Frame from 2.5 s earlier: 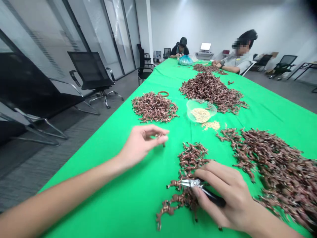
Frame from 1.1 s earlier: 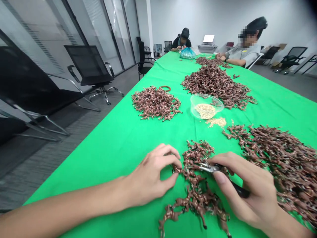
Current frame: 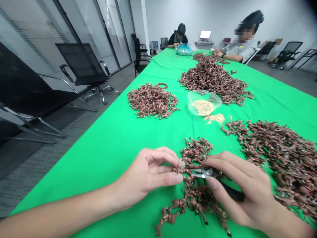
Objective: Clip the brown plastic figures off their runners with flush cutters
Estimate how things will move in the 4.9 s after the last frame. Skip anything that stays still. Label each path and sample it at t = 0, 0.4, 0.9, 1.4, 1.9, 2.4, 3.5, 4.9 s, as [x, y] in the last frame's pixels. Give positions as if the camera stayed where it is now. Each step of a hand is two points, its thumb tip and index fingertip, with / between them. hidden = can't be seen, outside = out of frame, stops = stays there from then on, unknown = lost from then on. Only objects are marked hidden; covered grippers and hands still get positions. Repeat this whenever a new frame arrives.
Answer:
black-handled flush cutters: [211, 175] [205, 188] [203, 192] [202, 192] [202, 187] [206, 175] [200, 186] [202, 183]
brown plastic figure: [180, 168] [178, 180] [178, 181] [179, 180] [178, 177] [179, 168] [179, 177] [180, 179]
left hand: [185, 181]/[184, 170] [189, 200]/[186, 182] [190, 202]/[188, 187] [191, 204]/[189, 188] [189, 194]/[188, 179] [186, 180]/[185, 170] [191, 198]/[181, 175] [188, 200]/[183, 175]
right hand: [212, 180]/[205, 166] [203, 191]/[207, 179] [202, 196]/[206, 186] [199, 195]/[205, 185] [198, 187]/[197, 188] [207, 179]/[205, 173] [199, 186]/[205, 182] [203, 185]/[203, 180]

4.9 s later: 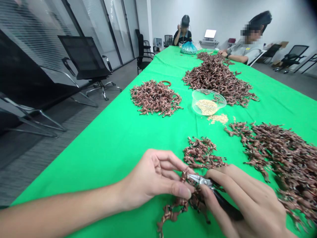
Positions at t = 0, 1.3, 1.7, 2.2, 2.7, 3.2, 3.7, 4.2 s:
black-handled flush cutters: [207, 183] [212, 178] [217, 181] [227, 174] [251, 161] [238, 155] hidden hidden
brown plastic figure: [185, 177] [179, 160] [168, 118] [153, 78] hidden hidden hidden hidden
left hand: [193, 199]/[187, 174] [185, 163]/[183, 155] [171, 123]/[167, 116] [159, 79]/[153, 79] outside/[184, 156] [195, 223]/[195, 171] outside/[201, 178] outside/[190, 170]
right hand: [207, 185]/[208, 180] [214, 181]/[210, 174] [214, 184]/[211, 174] [221, 180]/[218, 169] [238, 154]/[226, 145] [221, 153]/[220, 139] unknown

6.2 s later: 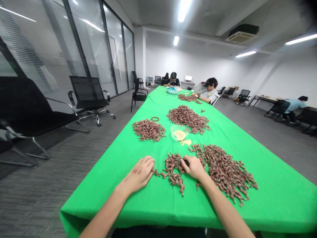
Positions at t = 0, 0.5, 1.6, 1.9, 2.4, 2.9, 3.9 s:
black-handled flush cutters: hidden [186, 162] [184, 153] [181, 150] [179, 156] [179, 161] [181, 160]
brown plastic figure: [156, 173] [155, 170] [164, 149] [164, 147] [164, 149] [164, 157] [167, 156]
left hand: [152, 171]/[155, 171] [150, 171]/[152, 170] [165, 154]/[166, 155] [166, 153]/[167, 153] [167, 156]/[167, 157] [167, 164]/[166, 167] [165, 165]/[170, 162]

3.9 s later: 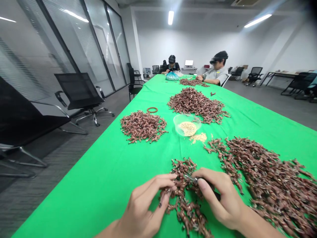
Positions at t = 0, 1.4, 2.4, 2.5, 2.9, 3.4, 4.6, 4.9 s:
black-handled flush cutters: [199, 182] [199, 179] [193, 189] [193, 189] [193, 190] [191, 191] [195, 188] [195, 188]
brown plastic figure: [167, 190] [160, 169] [169, 184] [170, 183] [171, 185] [170, 186] [164, 183] [164, 183]
left hand: [167, 193]/[177, 191] [167, 172]/[164, 166] [175, 190]/[177, 182] [176, 189]/[178, 183] [175, 188]/[178, 187] [175, 189]/[177, 190] [170, 177]/[166, 187] [171, 177]/[163, 189]
right hand: [199, 184]/[193, 186] [200, 181]/[192, 177] [194, 194]/[191, 189] [194, 194]/[192, 189] [193, 194]/[192, 191] [192, 196]/[190, 191] [195, 192]/[193, 190] [194, 193]/[193, 190]

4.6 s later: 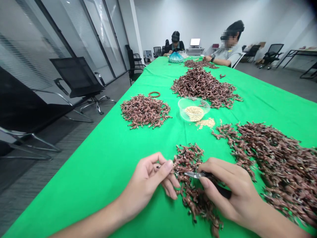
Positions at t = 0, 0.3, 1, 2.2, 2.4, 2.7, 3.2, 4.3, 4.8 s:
black-handled flush cutters: [203, 175] [203, 175] [200, 176] [209, 168] [206, 171] [207, 175] [203, 178] [200, 186] [204, 182]
brown plastic figure: [167, 169] [167, 169] [168, 171] [167, 145] [176, 158] [182, 168] [183, 177] [179, 182] [177, 177]
left hand: [175, 163]/[170, 174] [175, 164]/[167, 175] [181, 172]/[173, 177] [169, 149]/[170, 142] [180, 163]/[180, 160] [188, 178]/[185, 163] [191, 186]/[190, 176] [197, 206]/[179, 180] [191, 191]/[182, 175]
right hand: [203, 180]/[201, 177] [202, 180]/[201, 177] [201, 181]/[198, 176] [208, 172]/[204, 168] [206, 175]/[202, 170] [204, 181]/[202, 170] [201, 182]/[202, 172] [197, 192]/[198, 178] [201, 187]/[200, 177]

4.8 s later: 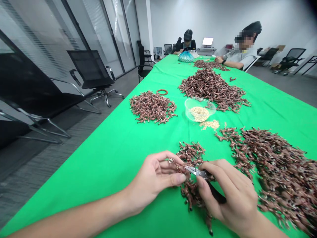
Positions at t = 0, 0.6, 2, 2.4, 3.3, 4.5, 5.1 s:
left hand: [190, 180]/[183, 167] [189, 178]/[184, 170] [186, 177]/[185, 171] [185, 171]/[188, 153] [186, 175]/[191, 166] [183, 176]/[194, 168] [186, 175]/[189, 157]
right hand: [199, 179]/[200, 169] [199, 172]/[197, 170] [197, 175]/[195, 171] [197, 176]/[194, 172] [196, 180]/[191, 176] [195, 179]/[195, 183] [197, 179]/[195, 178]

